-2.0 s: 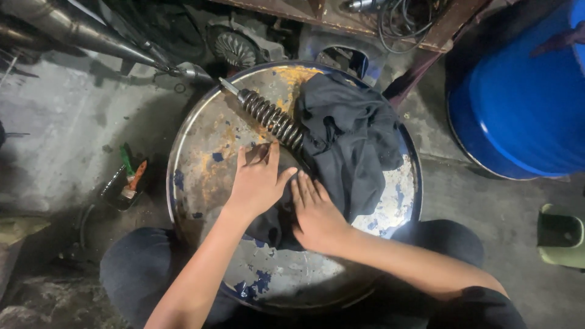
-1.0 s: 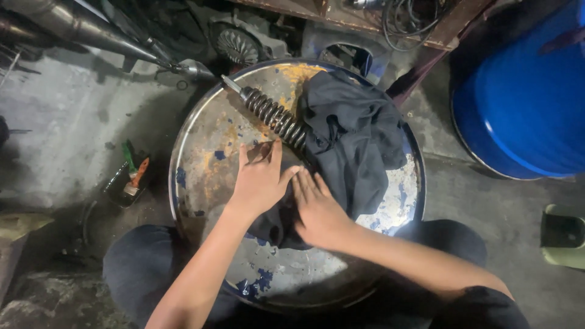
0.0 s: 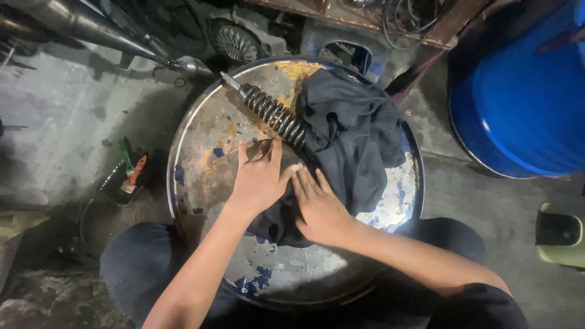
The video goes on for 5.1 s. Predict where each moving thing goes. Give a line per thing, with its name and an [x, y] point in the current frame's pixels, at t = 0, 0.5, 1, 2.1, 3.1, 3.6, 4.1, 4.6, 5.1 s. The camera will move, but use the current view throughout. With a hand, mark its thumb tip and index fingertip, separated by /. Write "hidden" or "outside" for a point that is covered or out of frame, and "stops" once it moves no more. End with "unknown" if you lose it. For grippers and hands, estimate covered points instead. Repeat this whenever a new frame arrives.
right hand: [297, 221]/[294, 174] [292, 236]/[291, 187] [296, 221]/[296, 173] [297, 224]/[296, 174] [296, 223]/[296, 173] [295, 233]/[292, 185] [297, 224]/[297, 174] [293, 234]/[292, 186] [294, 226]/[294, 178]

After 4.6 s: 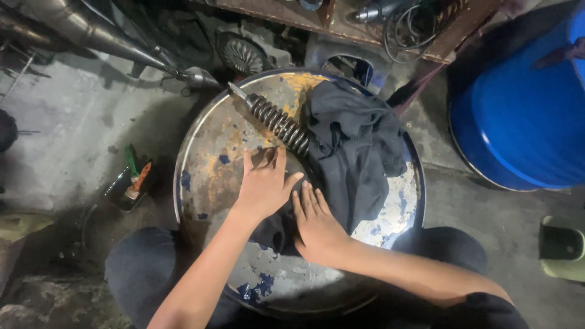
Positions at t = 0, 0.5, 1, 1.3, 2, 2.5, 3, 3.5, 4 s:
right hand: [296, 240]/[295, 193] [297, 232]/[297, 185] [295, 236]/[295, 187] [298, 231]/[297, 183] [298, 233]/[295, 185] [299, 237]/[296, 190] [298, 229]/[301, 182] [295, 240]/[297, 191] [298, 228]/[301, 182]

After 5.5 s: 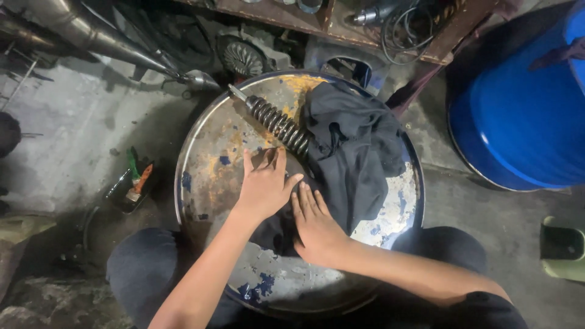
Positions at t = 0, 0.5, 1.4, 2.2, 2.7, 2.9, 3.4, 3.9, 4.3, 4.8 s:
right hand: [296, 242]/[294, 193] [298, 231]/[299, 182] [295, 244]/[292, 194] [297, 237]/[294, 189] [300, 228]/[298, 181] [297, 240]/[294, 192] [299, 228]/[302, 180] [295, 237]/[297, 189] [296, 237]/[296, 188] [289, 227]/[297, 180]

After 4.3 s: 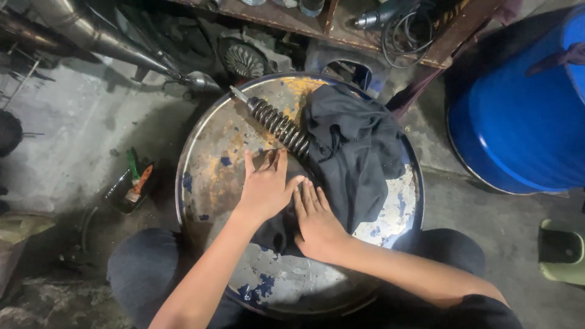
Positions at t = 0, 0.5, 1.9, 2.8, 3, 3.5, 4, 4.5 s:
dark grey wiping cloth: [287, 215] [286, 211] [280, 205] [272, 196] stops
left hand: [302, 178]/[283, 152] [301, 178]/[282, 152] [290, 170]/[279, 151] [285, 157]/[267, 155] [283, 156]/[267, 143] [280, 153]/[264, 140] [281, 154]/[265, 140] [282, 153]/[261, 136]
right hand: [296, 238]/[296, 189] [289, 228]/[298, 181] [272, 200]/[285, 161] [263, 200]/[286, 164] [264, 198]/[284, 160] [264, 199]/[285, 164] [263, 196]/[285, 162] [264, 197]/[281, 160]

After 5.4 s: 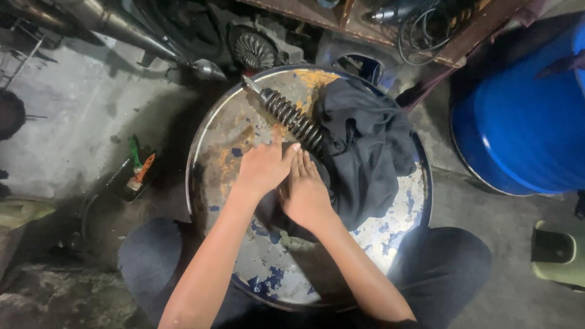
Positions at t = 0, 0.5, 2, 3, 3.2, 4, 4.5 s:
right hand: [277, 191]/[295, 154] [275, 198]/[296, 162] [277, 200]/[291, 167] [272, 204]/[289, 162] [275, 197]/[291, 155] [276, 209]/[290, 166] [279, 200]/[292, 160]

